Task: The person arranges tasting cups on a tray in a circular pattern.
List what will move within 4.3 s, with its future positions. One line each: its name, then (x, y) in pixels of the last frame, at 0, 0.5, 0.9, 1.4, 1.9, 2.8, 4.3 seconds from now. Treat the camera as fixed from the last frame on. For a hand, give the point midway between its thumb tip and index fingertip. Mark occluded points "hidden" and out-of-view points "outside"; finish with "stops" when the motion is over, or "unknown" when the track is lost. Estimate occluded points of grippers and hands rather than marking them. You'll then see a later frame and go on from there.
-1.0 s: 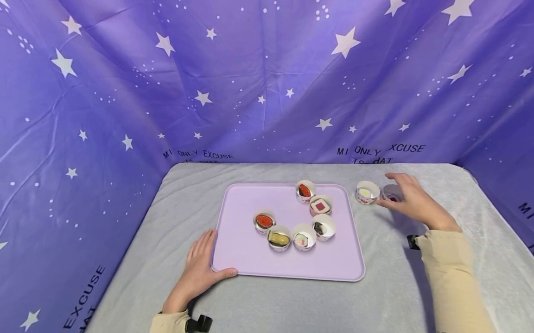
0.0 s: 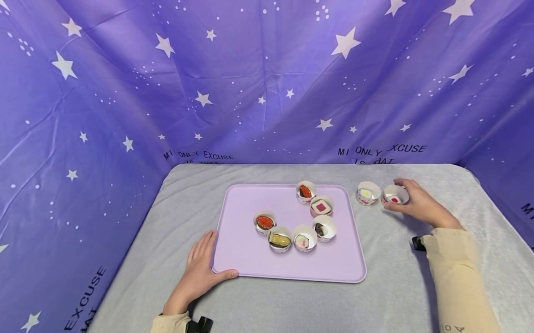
white cup with red-centered sushi: (395, 196) (397, 195) (396, 191) (391, 189) (374, 191) (337, 184) (284, 193)
right hand: (395, 195) (398, 195) (397, 190) (392, 188) (374, 189) (337, 183) (283, 192)

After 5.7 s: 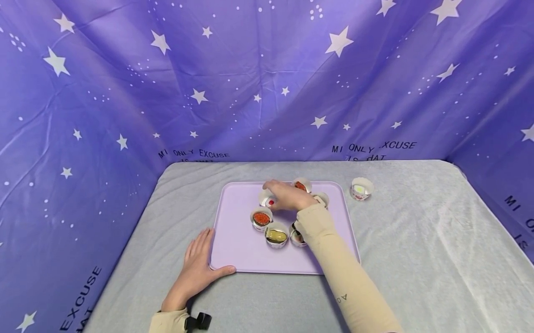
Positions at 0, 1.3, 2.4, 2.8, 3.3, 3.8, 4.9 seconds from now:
white cup with yellow-green-centered sushi: (361, 189) (361, 189) (361, 189) (361, 189) (361, 188) (360, 188) (341, 174)
right hand: (269, 199) (300, 185) (343, 181) (353, 183) (360, 185) (361, 186) (339, 173)

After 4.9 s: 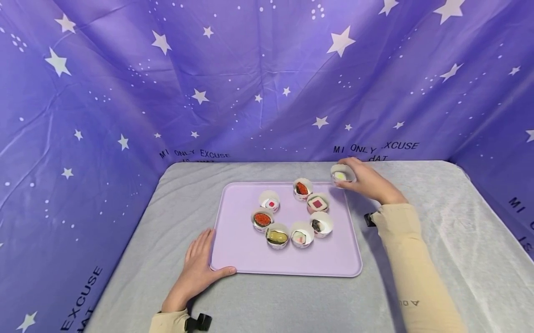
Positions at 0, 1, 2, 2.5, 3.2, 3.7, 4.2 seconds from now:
white cup with yellow-green-centered sushi: (342, 175) (305, 177) (283, 182) (281, 186) (280, 186) (284, 190) hidden
right hand: (340, 174) (304, 176) (282, 184) (281, 186) stops

